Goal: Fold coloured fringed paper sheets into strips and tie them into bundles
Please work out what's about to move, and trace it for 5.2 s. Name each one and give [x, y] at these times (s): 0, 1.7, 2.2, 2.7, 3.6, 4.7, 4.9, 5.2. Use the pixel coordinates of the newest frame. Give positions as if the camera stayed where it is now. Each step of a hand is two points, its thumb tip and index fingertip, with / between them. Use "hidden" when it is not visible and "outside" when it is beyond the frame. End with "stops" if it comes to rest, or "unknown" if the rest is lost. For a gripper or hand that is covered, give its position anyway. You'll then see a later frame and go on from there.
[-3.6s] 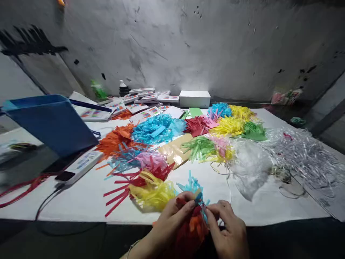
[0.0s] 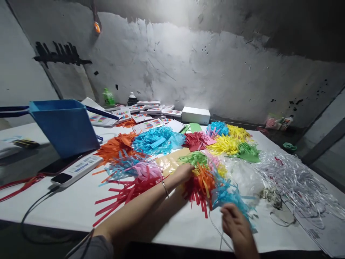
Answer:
yellow paper tassel: hidden [137, 152] [172, 160] [146, 203] [153, 250] [151, 254] [151, 258] [162, 236]
green paper tassel: [194, 159] [194, 159] [183, 148] [173, 194] [170, 247] [170, 253] [170, 255] [171, 258]
white ribbon string: [217, 229] hidden hidden hidden [190, 233] [211, 224] [215, 222] [215, 222]
left hand: [197, 169]/[197, 165] [176, 142]/[176, 142] [185, 137]/[184, 134] [166, 191]/[170, 192] [182, 219]/[183, 227] [176, 224]/[175, 225] [179, 230]/[178, 231] [177, 235]/[180, 240]

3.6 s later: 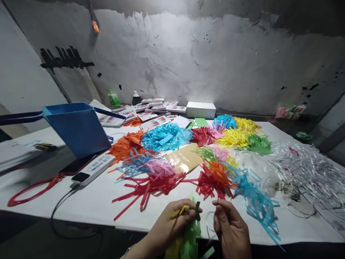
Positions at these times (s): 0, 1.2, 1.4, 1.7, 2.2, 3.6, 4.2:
yellow paper tassel: [175, 241] [173, 244] [173, 248] [181, 228] [180, 217] [184, 231] [193, 220]
green paper tassel: [191, 237] [191, 243] [191, 245] [192, 248] [186, 251] [191, 243] [190, 244]
white ribbon string: [209, 224] [230, 216] [234, 214] [233, 214] [228, 225] [232, 213] [232, 214]
left hand: [201, 211]/[202, 219] [195, 216]/[192, 217] [198, 222]/[196, 222] [196, 227]/[199, 231] [195, 230]/[202, 198] [192, 220]/[192, 218] [191, 220]/[199, 222]

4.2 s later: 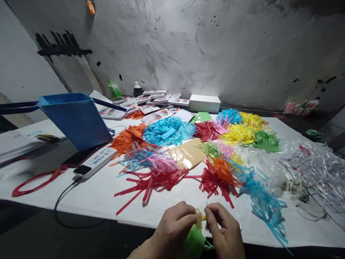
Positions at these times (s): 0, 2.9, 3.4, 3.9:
yellow paper tassel: [197, 219] [202, 197] stops
green paper tassel: [194, 245] hidden [186, 233] [186, 233]
pink paper tassel: [163, 163] [164, 217] [149, 203] [163, 212]
red paper tassel: [155, 181] [155, 181] [166, 179] [167, 225]
left hand: [194, 220]/[203, 222] [176, 223]/[178, 210] [160, 163]/[157, 161] [173, 212]/[177, 204]

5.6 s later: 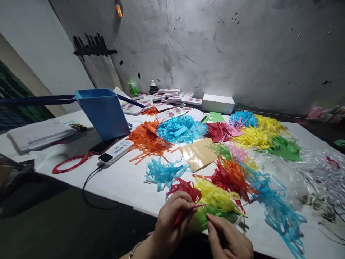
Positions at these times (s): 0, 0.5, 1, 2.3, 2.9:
pink paper tassel: [197, 206] [199, 205] [204, 210] [197, 231] [200, 231]
red paper tassel: [183, 193] [183, 189] [187, 194] [193, 201] [195, 198]
left hand: [193, 209]/[194, 213] [189, 207]/[194, 212] [193, 217]/[198, 221] [199, 206]/[205, 202] [201, 207]/[205, 205]

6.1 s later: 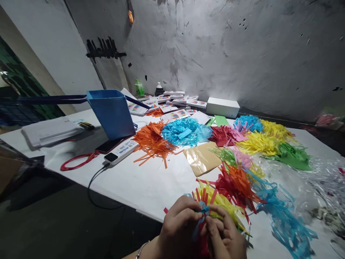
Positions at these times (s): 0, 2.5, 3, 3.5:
red paper tassel: [202, 243] [203, 256] hidden hidden
light blue paper tassel: [201, 216] [202, 241] stops
orange paper tassel: [155, 146] [200, 212] [205, 213] [206, 216]
left hand: [201, 218]/[202, 224] [197, 214]/[205, 208] [202, 214]/[209, 212] [203, 220]/[208, 222]

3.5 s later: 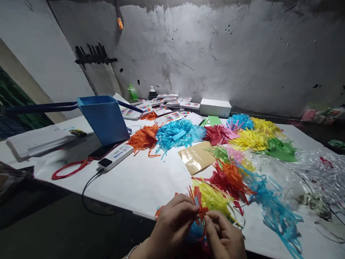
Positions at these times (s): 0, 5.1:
yellow paper tassel: [214, 199] [191, 191]
light blue paper tassel: [196, 232] [176, 184]
orange paper tassel: [198, 209] [139, 191]
left hand: [195, 213]/[201, 214] [146, 161]/[144, 162]
right hand: [204, 217]/[201, 219] [229, 196]/[219, 184]

